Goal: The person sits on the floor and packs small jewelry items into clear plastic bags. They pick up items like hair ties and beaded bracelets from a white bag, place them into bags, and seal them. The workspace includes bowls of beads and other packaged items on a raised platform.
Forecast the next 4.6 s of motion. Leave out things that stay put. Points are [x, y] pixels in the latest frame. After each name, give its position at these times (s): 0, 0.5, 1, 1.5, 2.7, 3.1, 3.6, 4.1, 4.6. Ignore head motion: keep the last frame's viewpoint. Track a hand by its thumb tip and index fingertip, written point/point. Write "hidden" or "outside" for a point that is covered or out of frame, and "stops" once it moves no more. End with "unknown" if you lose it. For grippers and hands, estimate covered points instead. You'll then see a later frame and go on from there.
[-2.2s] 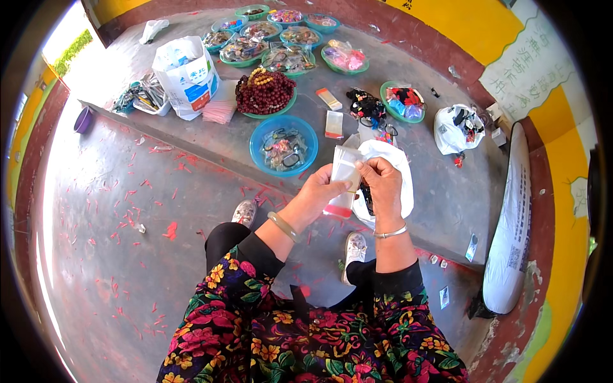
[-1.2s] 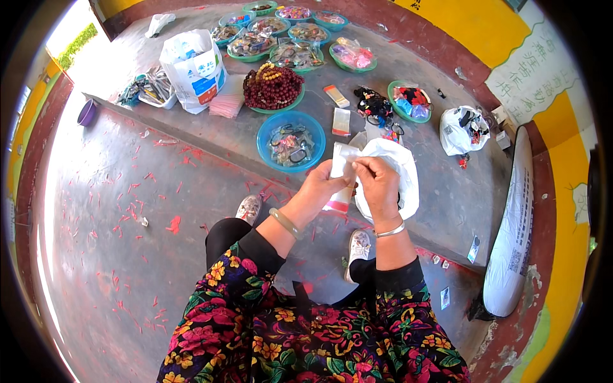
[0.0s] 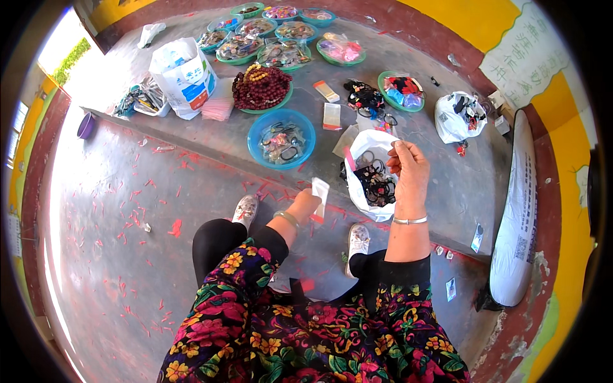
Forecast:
stack of clear plastic bags with red edge: [319, 199] [319, 165] stops
small clear plastic bag: [369, 155] [360, 150] [319, 146] [339, 158] [333, 155] [328, 174] [321, 175] [322, 176] [326, 166]
left hand: [320, 201]/[320, 195] [319, 182]/[321, 181] [314, 144]/[322, 140] [334, 165]/[336, 168] [328, 164]/[332, 160] [319, 162]/[325, 163] [321, 172]/[319, 171] [323, 172]/[327, 168] [320, 164]/[323, 164]
right hand: [400, 142]/[394, 145] [393, 144]/[389, 145] [339, 164]/[338, 163] [346, 172]/[342, 171] [337, 173]/[341, 172] [338, 188]/[342, 186] [336, 183]/[334, 176] [346, 170]/[343, 168] [350, 156]/[353, 153]

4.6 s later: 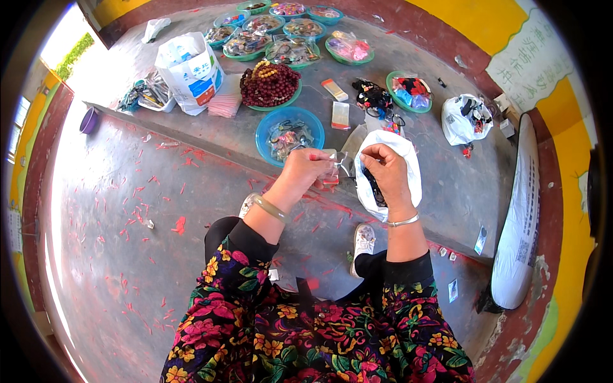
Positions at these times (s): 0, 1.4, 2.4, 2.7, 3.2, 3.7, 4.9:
small clear plastic bag: [339, 166] [338, 167] [341, 166] [335, 177] [335, 178] [333, 178] [342, 167]
left hand: [334, 164]/[336, 163] [333, 153]/[336, 159] [327, 165]/[326, 164] [327, 177]/[326, 174] [333, 176]/[333, 175] [332, 174]/[327, 172] [337, 167]/[342, 165]
right hand: [364, 156]/[366, 153] [357, 155]/[344, 158] [353, 166]/[350, 145] [339, 186]/[335, 178] [342, 186]/[342, 187] [338, 188]/[338, 187] [351, 167]/[345, 161]

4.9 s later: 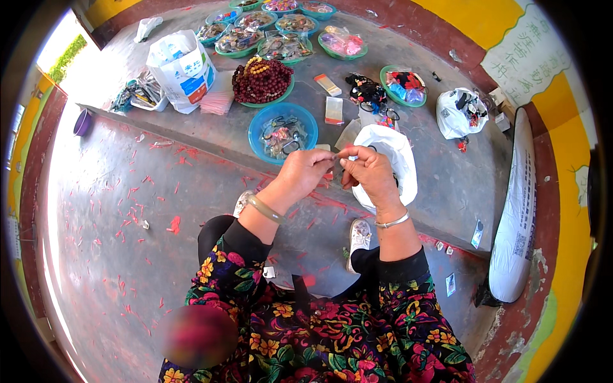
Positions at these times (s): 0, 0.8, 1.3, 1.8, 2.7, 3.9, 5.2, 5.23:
small clear plastic bag: [335, 163] [328, 164] [320, 163] [310, 157] [323, 159] [330, 163] [313, 154] [313, 154]
black hair tie: hidden hidden hidden hidden hidden [371, 156] [345, 154] [345, 154]
left hand: [331, 163]/[336, 161] [327, 155]/[335, 155] [313, 158]/[322, 160] [311, 152]/[319, 154] [319, 156]/[327, 158] [327, 163]/[335, 166] [310, 144]/[325, 146] [310, 145]/[325, 147]
right hand: [344, 162]/[339, 157] [334, 165]/[336, 159] [329, 177]/[329, 175] [388, 159]/[387, 160] [373, 186]/[375, 181] [381, 157]/[373, 150] [346, 160]/[345, 149] [347, 159]/[346, 149]

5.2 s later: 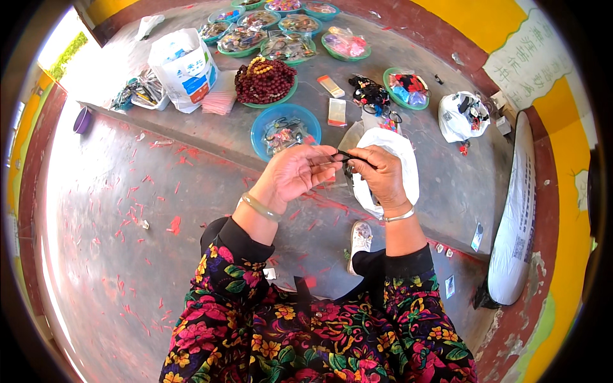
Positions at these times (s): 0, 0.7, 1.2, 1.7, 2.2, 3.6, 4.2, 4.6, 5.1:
small clear plastic bag: [319, 158] [337, 171] [342, 174] [342, 178] [342, 187] [343, 181] [344, 182] [342, 173] [334, 180]
black hair tie: [351, 158] [344, 163] [345, 170] [347, 170] [351, 181] [344, 181] [344, 184] [340, 178] [333, 184]
left hand: [316, 148]/[331, 151] [337, 168]/[341, 170] [343, 177]/[348, 169] [342, 176]/[345, 176] [344, 185]/[349, 181] [345, 185]/[348, 178] [347, 183]/[349, 182] [344, 174]/[349, 169] [344, 170]/[349, 166]
right hand: [353, 163]/[352, 153] [353, 164]/[351, 157] [353, 171]/[350, 164] [359, 174]/[355, 154] [364, 183]/[358, 172] [356, 177]/[355, 168] [356, 179]/[350, 174] [360, 170]/[350, 162] [352, 178]/[348, 170]

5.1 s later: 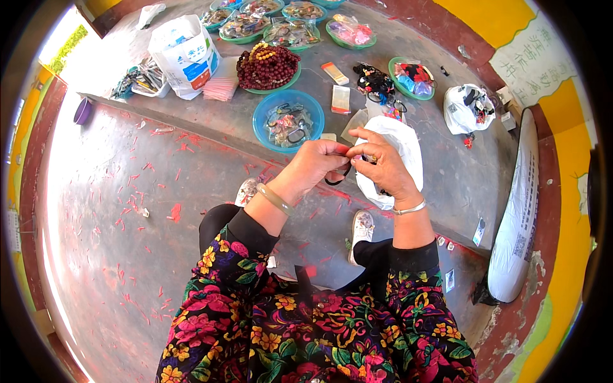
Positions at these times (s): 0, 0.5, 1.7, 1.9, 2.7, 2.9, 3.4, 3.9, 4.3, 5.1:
small clear plastic bag: [337, 168] [339, 165] [340, 167] [338, 167] [326, 138] [329, 141] [332, 146] [342, 156] stops
black hair tie: [336, 171] [337, 169] [339, 173] [337, 173] [328, 144] [329, 147] [331, 153] [339, 161] [345, 159] [344, 163]
left hand: [347, 157]/[353, 153] [342, 144]/[350, 149] [345, 145]/[352, 150] [345, 147]/[353, 152] [311, 120]/[323, 118] [312, 122]/[324, 121] [322, 127]/[333, 124] [335, 137]/[345, 138] [337, 142]/[345, 137] [338, 142]/[343, 140]
right hand: [356, 165]/[351, 157] [353, 167]/[349, 156] [352, 170]/[346, 162] [351, 171]/[345, 165] [346, 150]/[343, 158] [344, 156]/[343, 162] [346, 163]/[346, 163] [351, 148]/[349, 145] [358, 141]/[354, 141] [353, 144]/[352, 144]

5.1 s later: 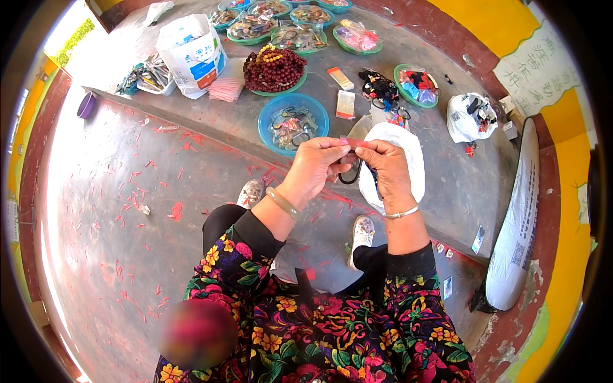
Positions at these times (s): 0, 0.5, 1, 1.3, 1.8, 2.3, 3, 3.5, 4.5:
small clear plastic bag: [351, 162] [349, 161] [349, 162] [351, 164] [343, 164] [345, 159] [344, 161] [344, 161] [334, 158]
black hair tie: [349, 168] [347, 167] [348, 167] [350, 168] [342, 169] hidden hidden hidden [333, 161]
left hand: [343, 147]/[348, 145] [342, 150]/[349, 146] [341, 147]/[350, 145] [341, 147]/[352, 145] [344, 148]/[351, 149] [348, 160]/[350, 155] [343, 162]/[348, 159] [344, 164]/[347, 163] [335, 143]/[341, 145]
right hand: [359, 150]/[357, 149] [357, 150]/[356, 150] [358, 150]/[356, 148] [363, 150]/[360, 148] [353, 151]/[353, 146] [354, 158]/[353, 155] [350, 159]/[353, 159] [351, 160]/[354, 160] [383, 140]/[381, 138]

